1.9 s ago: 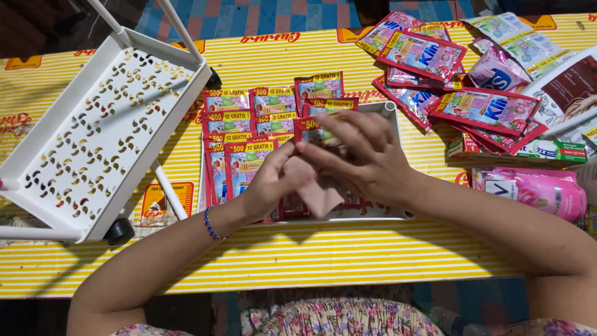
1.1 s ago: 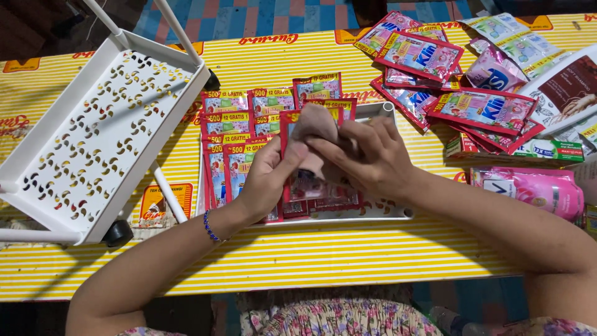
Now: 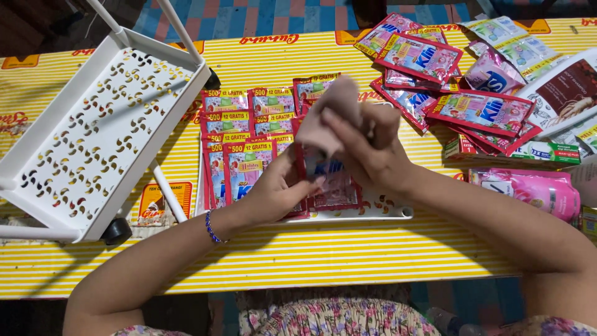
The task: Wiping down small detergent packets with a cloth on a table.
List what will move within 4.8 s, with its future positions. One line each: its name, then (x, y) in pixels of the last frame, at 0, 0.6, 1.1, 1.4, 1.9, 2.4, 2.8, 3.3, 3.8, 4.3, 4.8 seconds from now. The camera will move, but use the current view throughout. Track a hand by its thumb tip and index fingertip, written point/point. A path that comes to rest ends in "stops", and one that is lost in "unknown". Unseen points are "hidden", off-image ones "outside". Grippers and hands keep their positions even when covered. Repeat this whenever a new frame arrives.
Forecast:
pinkish-beige wiping cloth: (328, 119) (364, 125) (322, 149) (308, 153) (301, 184) (298, 182) (319, 118) (326, 132) (318, 141) (309, 149) (308, 178)
red Klin detergent packet: (322, 163) (317, 146) (316, 125) (290, 135) (309, 142) (311, 146) (318, 172) (308, 160) (306, 160) (310, 171) (308, 139)
left hand: (322, 184)/(324, 154) (305, 168)/(289, 117) (305, 171)/(308, 124) (272, 132)/(306, 136) (268, 131)/(321, 140) (271, 145)/(315, 150) (286, 149)/(322, 139) (309, 181)/(318, 158) (321, 194)/(313, 140) (308, 184)/(306, 136) (279, 146)/(314, 154)
right hand: (335, 148)/(329, 122) (343, 150)/(343, 128) (328, 185)/(317, 127) (327, 167)/(302, 151) (324, 200)/(292, 189) (320, 197)/(288, 195) (329, 161)/(304, 147) (333, 162)/(321, 132) (326, 169)/(319, 129) (322, 184)/(311, 138) (336, 176)/(314, 172)

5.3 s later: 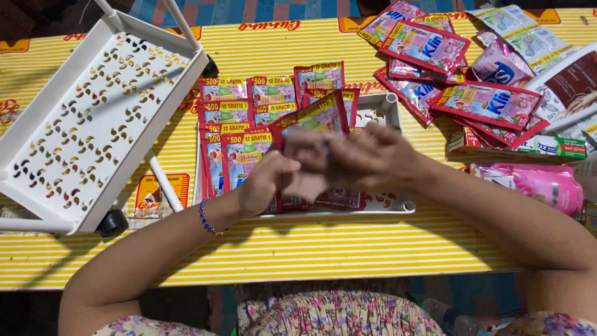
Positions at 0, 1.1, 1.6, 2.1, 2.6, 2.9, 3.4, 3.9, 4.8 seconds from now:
pinkish-beige wiping cloth: (306, 163) (372, 127) (360, 116) (436, 45) (432, 40) (334, 142) (395, 111) (334, 134) (318, 157)
red Klin detergent packet: (315, 131) (350, 175) (356, 173) (350, 174) (347, 185) stops
red Klin detergent packet: (424, 48) (424, 48) (424, 48) (414, 43) (417, 42) (332, 114) (324, 123) (314, 166) (330, 155)
left hand: (293, 165)/(313, 170) (327, 189)/(344, 145) (333, 196)/(347, 160) (333, 192)/(335, 166) (331, 182)/(331, 143) (306, 150)/(306, 115) (278, 123)/(307, 128) (299, 138)/(310, 119) (294, 142)/(316, 132)
right hand: (333, 171)/(321, 169) (377, 143)/(394, 143) (378, 141)/(355, 115) (419, 68)/(448, 22) (439, 49)/(459, 47) (355, 145)/(353, 126) (390, 119)/(410, 90) (346, 154)/(335, 108) (326, 161)/(312, 148)

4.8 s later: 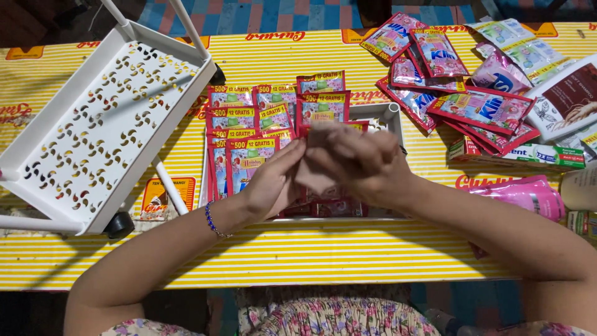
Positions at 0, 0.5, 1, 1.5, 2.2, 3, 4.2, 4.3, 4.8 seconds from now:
pinkish-beige wiping cloth: (319, 159) (318, 152) (320, 140) (318, 140) (307, 163) (306, 179) (304, 165) (301, 174) (297, 158)
red Klin detergent packet: (331, 157) (331, 148) (321, 155) (322, 158) (322, 144) (319, 140) (319, 138) (319, 138) (313, 133)
left hand: (296, 144)/(318, 134) (294, 134)/(334, 136) (292, 141)/(326, 136) (289, 140)/(330, 134) (282, 139)/(332, 146) (266, 134)/(324, 136) (278, 145)/(324, 151) (277, 140)/(328, 156) (276, 140)/(319, 143)
right hand: (328, 164)/(313, 150) (323, 175)/(307, 168) (332, 165)/(316, 157) (330, 168)/(313, 161) (327, 194)/(313, 189) (326, 203)/(311, 206) (328, 196)/(307, 195) (326, 199)/(308, 201) (322, 195)/(302, 185)

